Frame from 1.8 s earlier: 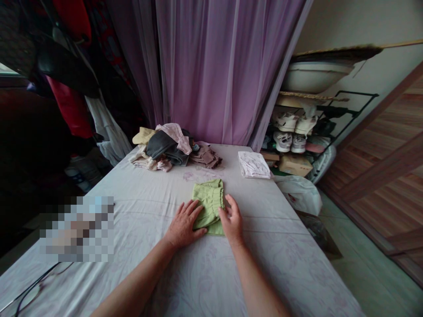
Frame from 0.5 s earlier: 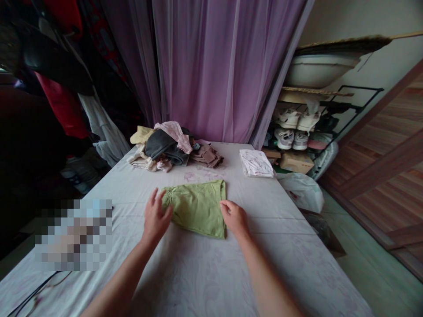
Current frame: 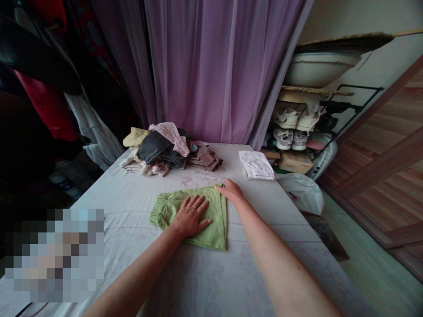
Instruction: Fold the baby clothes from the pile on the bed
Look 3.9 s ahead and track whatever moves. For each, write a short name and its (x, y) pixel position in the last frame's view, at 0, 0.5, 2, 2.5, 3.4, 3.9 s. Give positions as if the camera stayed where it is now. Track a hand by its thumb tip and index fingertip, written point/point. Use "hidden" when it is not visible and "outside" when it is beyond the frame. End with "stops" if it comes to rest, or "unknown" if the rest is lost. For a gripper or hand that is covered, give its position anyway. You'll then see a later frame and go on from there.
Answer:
left hand: (211, 221)/(209, 202) (211, 221)/(208, 202) (209, 219)/(204, 198) (210, 220)/(204, 198) (167, 206)/(159, 197) (181, 203)/(174, 186)
right hand: (216, 188)/(221, 183) (218, 193)/(216, 185) (213, 223)/(208, 212) (213, 217)/(212, 206) (188, 229)/(191, 212) (198, 224)/(197, 209)

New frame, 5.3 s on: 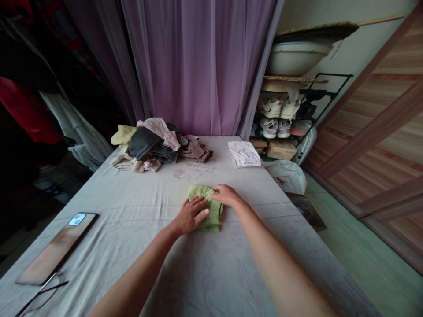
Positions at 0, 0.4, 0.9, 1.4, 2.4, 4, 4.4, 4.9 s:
green baby shorts: (206, 208) (203, 209) (211, 210) (222, 191) (224, 190) (246, 150) stops
left hand: (208, 213)/(209, 202) (196, 192)/(192, 189) (214, 190)/(211, 189) (207, 184)/(204, 184) (206, 189)/(204, 186) (189, 185)/(191, 185) stops
right hand: (209, 196)/(211, 194) (213, 197)/(214, 195) (217, 193)/(215, 191) (234, 186)/(233, 186) (231, 188)/(228, 185) (242, 152)/(243, 154) (237, 159)/(236, 158) (224, 174)/(220, 171)

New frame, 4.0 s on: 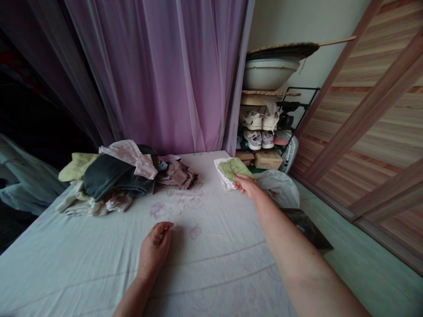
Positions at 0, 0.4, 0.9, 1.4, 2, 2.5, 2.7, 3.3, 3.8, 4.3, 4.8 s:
pink striped baby pants: (133, 155) (133, 155) (133, 155) (133, 155) (133, 155) (133, 155) (131, 157) (128, 159) (134, 185) (136, 187) (143, 189)
left hand: (168, 229)/(172, 226) (169, 229)/(173, 227) (168, 230)/(174, 227) (167, 231)/(174, 227) (158, 219)/(157, 216) unknown
right hand: (231, 173)/(232, 174) (226, 181)/(224, 179) (213, 201)/(208, 198) (207, 222)/(201, 221) (216, 217)/(212, 215) (213, 217)/(209, 216) (212, 217)/(208, 217) stops

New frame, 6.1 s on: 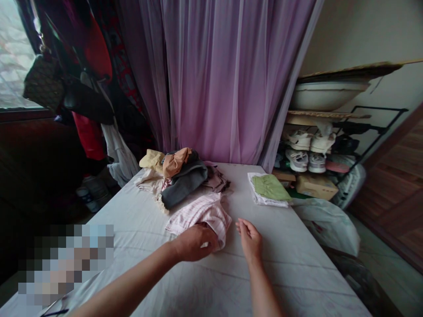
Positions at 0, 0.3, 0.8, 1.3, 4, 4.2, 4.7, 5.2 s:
pink striped baby pants: (202, 216) (209, 219) (205, 220) (202, 217) (220, 251) (221, 250) (216, 250) (220, 233)
left hand: (214, 250)/(216, 254) (193, 227)/(197, 224) (178, 227)/(184, 220) (181, 229)/(183, 228) (182, 217)/(180, 218) (178, 215)/(174, 203) (162, 189)/(164, 187) unknown
right hand: (241, 221)/(237, 220) (239, 221)/(236, 221) (238, 223)/(234, 221) (187, 245)/(184, 224) (279, 236)/(271, 236) (262, 235)/(263, 245) (262, 249)/(265, 253) (273, 226)/(275, 219)

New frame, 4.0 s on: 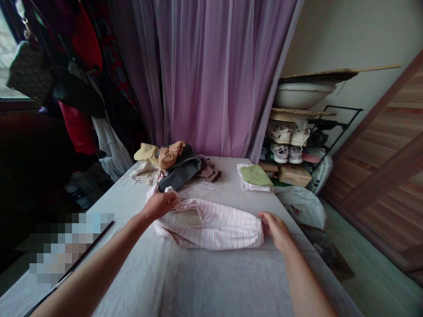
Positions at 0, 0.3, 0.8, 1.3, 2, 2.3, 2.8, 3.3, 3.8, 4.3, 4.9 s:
pink striped baby pants: (213, 225) (214, 226) (209, 225) (212, 217) (213, 216) (213, 217) (213, 221) (212, 222) (214, 236) (216, 233) (213, 225)
left hand: (179, 202)/(177, 203) (175, 202)/(170, 192) (160, 177)/(161, 177) unknown
right hand: (261, 213)/(256, 215) (248, 214)/(248, 222) (247, 224)/(250, 227) (257, 207)/(259, 202) (251, 221)/(257, 209) (260, 231)/(262, 221) (266, 237)/(269, 227) (269, 240)/(273, 231) (274, 243)/(279, 235) (256, 207)/(263, 206) (251, 191)/(252, 188)

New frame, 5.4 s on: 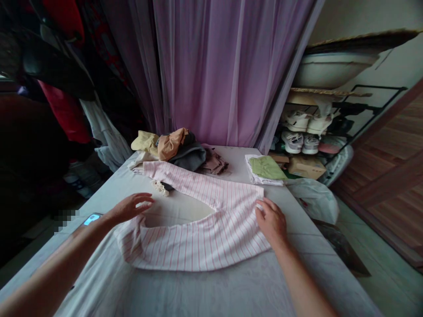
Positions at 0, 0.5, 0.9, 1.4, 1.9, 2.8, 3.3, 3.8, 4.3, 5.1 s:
pink striped baby pants: (218, 222) (208, 222) (206, 223) (215, 222) (219, 221) (217, 223) (221, 226) (219, 219) stops
left hand: (152, 204)/(153, 202) (138, 222)/(143, 219) (124, 219)/(128, 216) (144, 231)/(151, 224) (193, 269)/(197, 250) (211, 273)/(211, 251) (219, 268)/(216, 268) (275, 256)/(273, 235) (285, 267)/(282, 245) (282, 264)/(274, 233)
right hand: (255, 207)/(252, 201) (213, 221)/(204, 212) (212, 215)/(210, 209) (260, 222)/(261, 214) (283, 230)/(284, 223) (272, 259)/(260, 251) (267, 258)/(266, 264) (257, 191)/(258, 189) (255, 186)/(256, 187) (283, 246)/(279, 245)

